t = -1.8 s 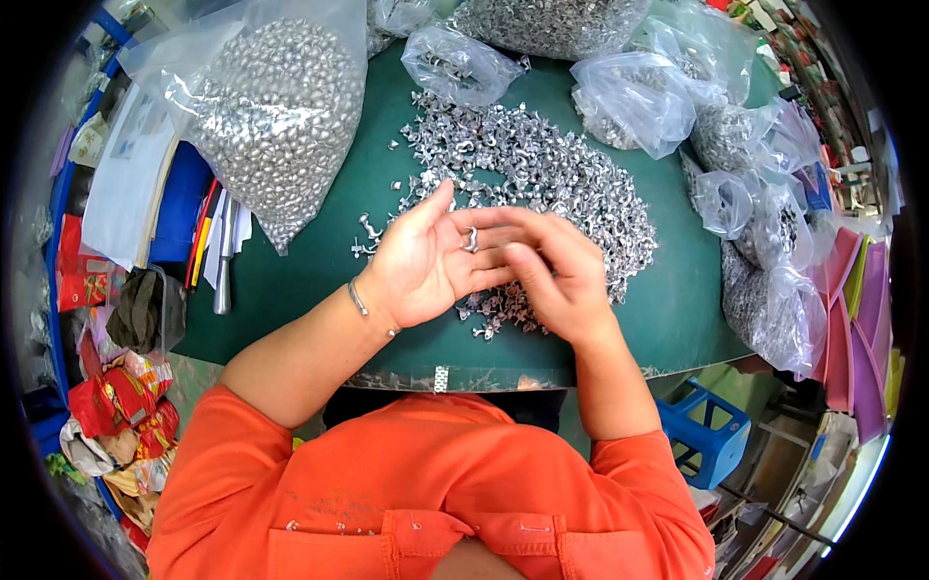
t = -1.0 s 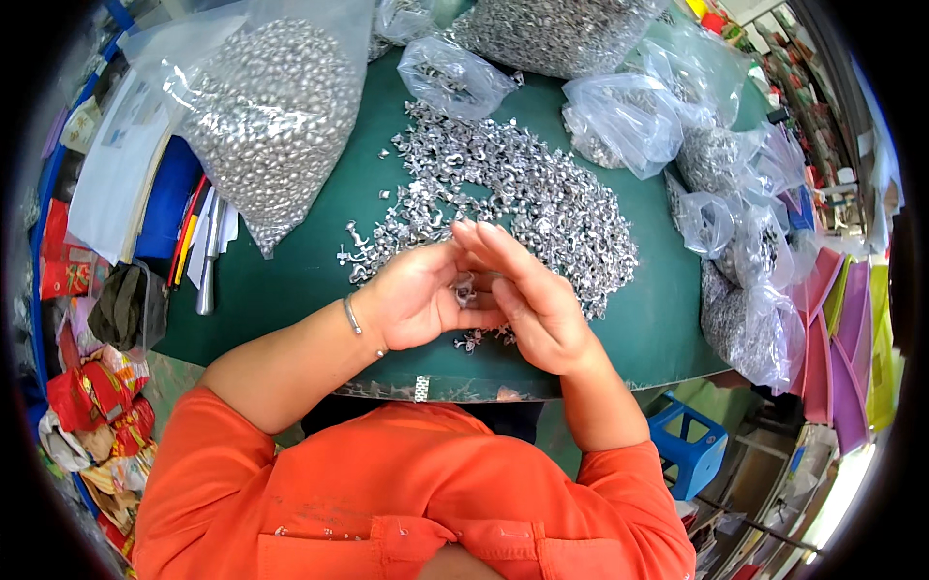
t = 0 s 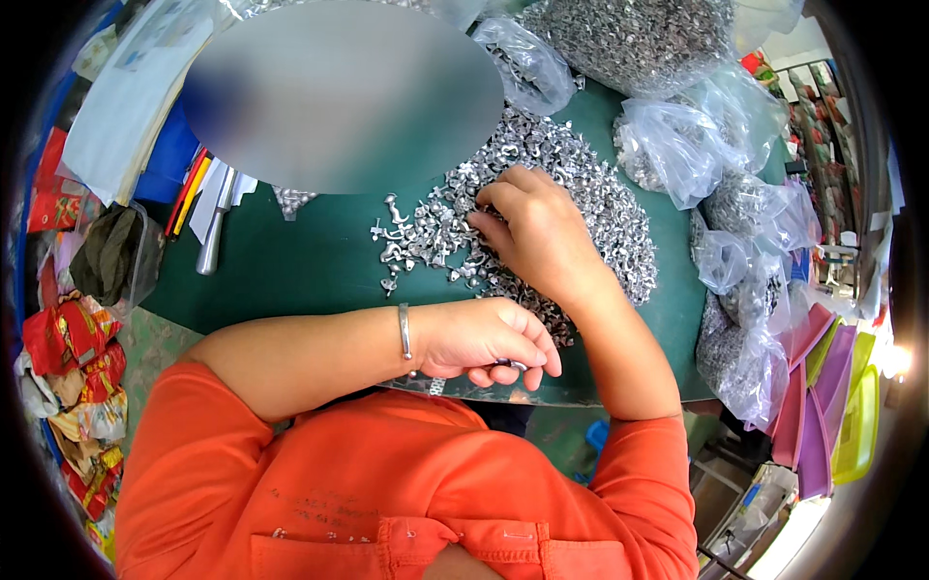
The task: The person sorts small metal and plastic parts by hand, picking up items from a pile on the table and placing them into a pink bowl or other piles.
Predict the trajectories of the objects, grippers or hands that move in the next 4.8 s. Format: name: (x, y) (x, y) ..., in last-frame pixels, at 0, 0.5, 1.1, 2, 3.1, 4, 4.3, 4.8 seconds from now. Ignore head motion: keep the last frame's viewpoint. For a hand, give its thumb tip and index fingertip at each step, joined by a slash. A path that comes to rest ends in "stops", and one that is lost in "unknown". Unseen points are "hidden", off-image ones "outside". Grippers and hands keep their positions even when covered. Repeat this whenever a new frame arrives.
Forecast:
handful of curved silver metal parts: (511, 365) hidden hidden hidden (444, 279) (475, 277) (464, 266) (470, 282)
left hand: (544, 361)/(552, 372) (413, 208)/(416, 200) (388, 216)/(392, 224) (405, 295)/(403, 279) (477, 240)/(495, 252) (497, 237)/(514, 268) (484, 226)/(492, 254) (489, 235)/(513, 269)
right hand: (487, 218)/(491, 205) (552, 237)/(546, 231) (513, 255)/(518, 247) (554, 183)/(565, 184) (539, 226)/(548, 222) (566, 277)/(574, 273) (526, 297)/(538, 282) (568, 260)/(569, 249)

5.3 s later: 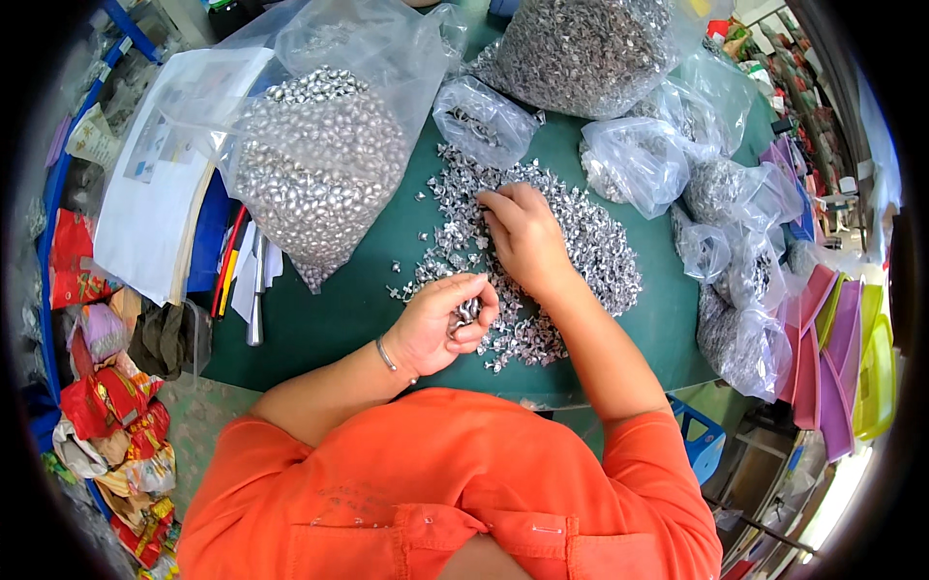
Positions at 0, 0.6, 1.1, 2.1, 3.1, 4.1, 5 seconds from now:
handful of curved silver metal parts: (466, 313) (466, 312) (469, 323) (467, 311) (468, 312) (461, 316) (475, 335)
left hand: (475, 276)/(487, 300) (467, 270)/(495, 289) (478, 291)/(496, 307) (465, 274)/(495, 291) (468, 262)/(506, 283) (462, 276)/(480, 304) (477, 293)/(502, 313)
right hand: (497, 214)/(489, 201) (509, 198)/(517, 170) (521, 290)/(512, 252) (484, 195)/(483, 184) (522, 273)/(509, 246) (570, 276)/(578, 269) (510, 354)/(512, 322)

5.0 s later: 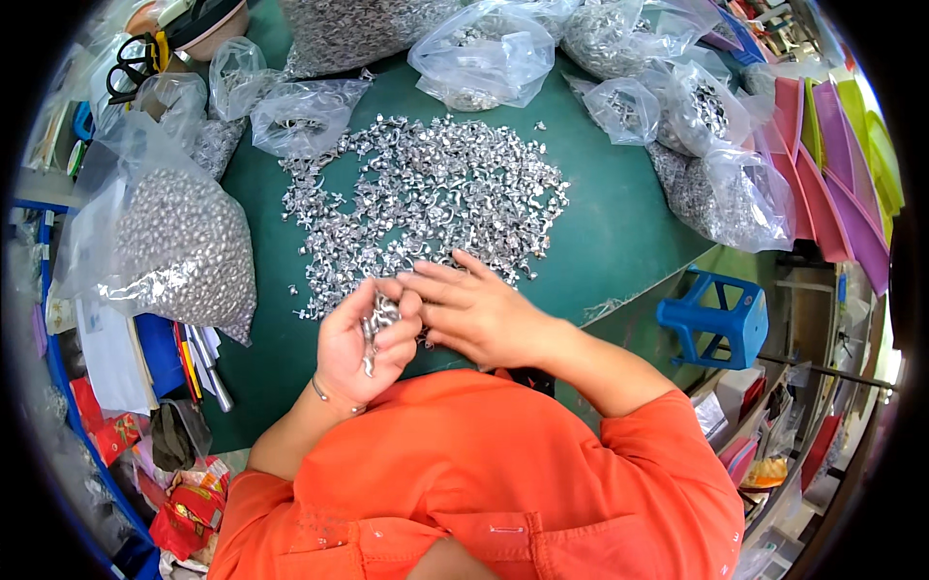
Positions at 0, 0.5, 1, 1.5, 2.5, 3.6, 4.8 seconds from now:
handful of curved silver metal parts: (379, 322) (377, 320) (383, 326) (410, 326) hidden (436, 317) (450, 317)
left hand: (366, 280)/(392, 289) (365, 276)/(389, 285) (371, 282)/(399, 292) (399, 280)/(427, 294) outside (442, 269)/(458, 290) (451, 271)/(479, 291)
right hand: (442, 320)/(425, 288) (499, 202)/(499, 195) (460, 205)/(461, 196) (449, 276)/(438, 258) (554, 242)/(557, 233) (555, 189)/(553, 180) (481, 253)/(468, 216)

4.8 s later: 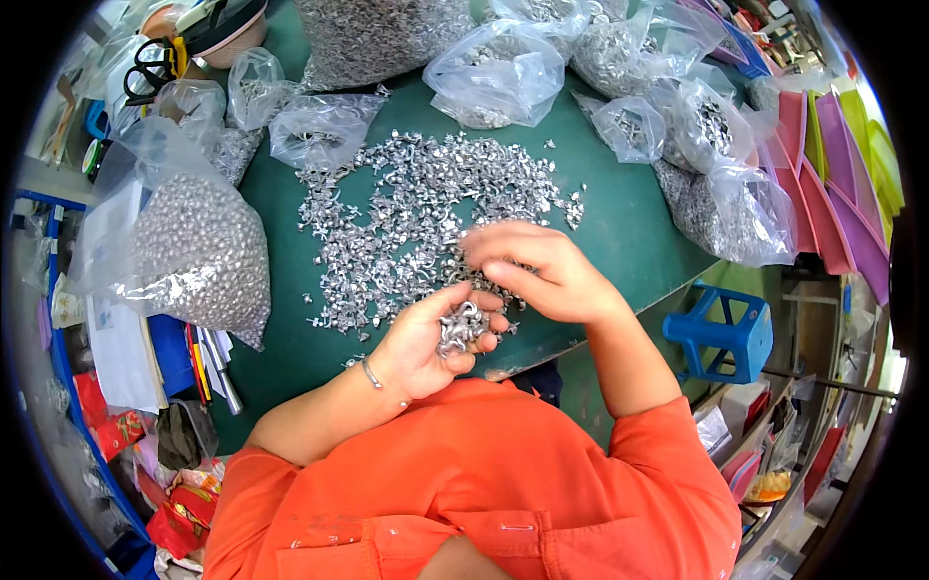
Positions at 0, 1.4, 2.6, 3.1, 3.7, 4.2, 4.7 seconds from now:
handful of curved silver metal parts: (462, 328) (447, 338) hidden (624, 171) hidden hidden hidden
left hand: (464, 284)/(490, 304) (454, 298)/(472, 320) (476, 234)/(485, 210) (520, 390)/(563, 377) (601, 570)/(641, 560) (432, 450)/(451, 441) (316, 185)/(335, 183)
right hand: (493, 266)/(481, 230) (493, 188)/(497, 174) (488, 215)/(445, 197) (638, 125)/(628, 123) (630, 47)/(627, 33) (519, 210)/(511, 197) (517, 149)/(515, 146)

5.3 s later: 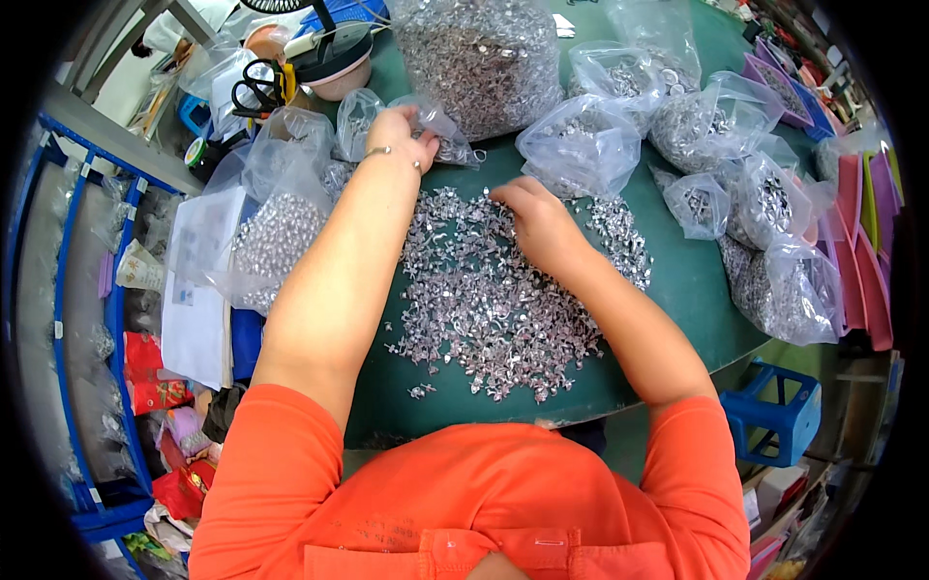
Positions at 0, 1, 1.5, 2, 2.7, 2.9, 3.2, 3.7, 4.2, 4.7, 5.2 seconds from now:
small clear plastic bag of dark metal rings: (438, 133) (393, 174) (431, 146) (435, 174) stops
small bunch of metal rings: hidden hidden hidden hidden hidden (557, 239) hidden hidden hidden hidden (581, 267)
left hand: (409, 110)/(414, 107) (440, 235)/(439, 226) (416, 165)/(421, 165) (472, 221)/(470, 209) (466, 255)/(458, 250) (475, 274)/(475, 269) (472, 230)/(474, 226) (484, 259)/(480, 248) (453, 242)/(456, 234) (471, 272)/(474, 261) (473, 287)/(469, 290)
right hand: (517, 213)/(498, 195) (411, 199)/(414, 192) (476, 155)/(462, 133) (507, 230)/(500, 219) (528, 226)/(526, 224) (548, 216)/(540, 215) (532, 191)/(535, 186) (536, 233)/(536, 229) (496, 250)/(505, 239) (507, 252)/(510, 242) (552, 270)/(550, 271)

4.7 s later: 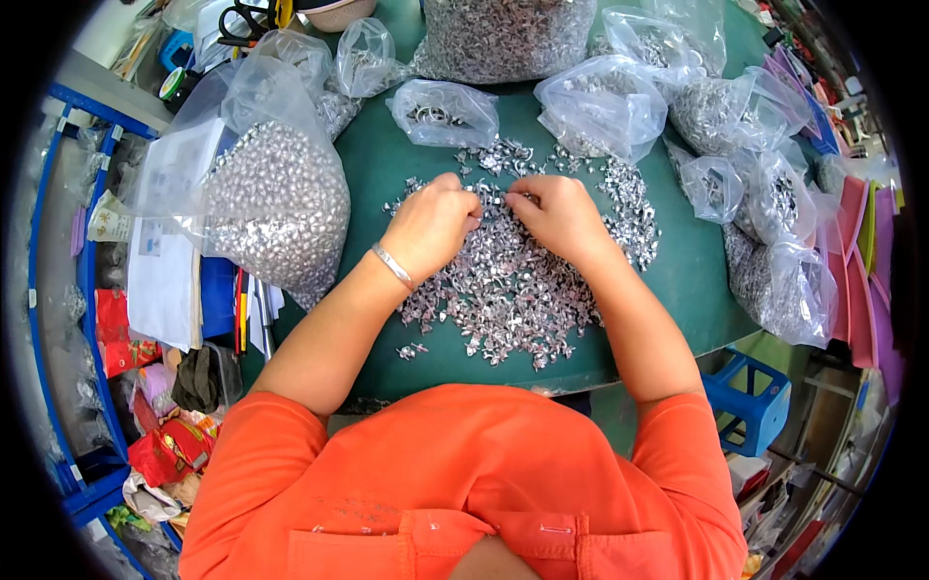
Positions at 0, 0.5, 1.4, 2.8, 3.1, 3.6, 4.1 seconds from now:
small bunch of metal rings: hidden (592, 230) hidden hidden (551, 297) (545, 295) (539, 294)
left hand: (472, 222)/(476, 210) (476, 239)/(471, 242) (445, 275)/(443, 259) (439, 282)/(437, 272) (444, 281)/(439, 275) (392, 290)/(389, 286) (444, 298)/(455, 307)
right hand: (512, 205)/(515, 195) (561, 229)/(558, 230) (525, 297)/(527, 286) (471, 256)/(478, 247) (528, 284)/(528, 286) (487, 344)/(488, 335) (511, 297)/(512, 291)

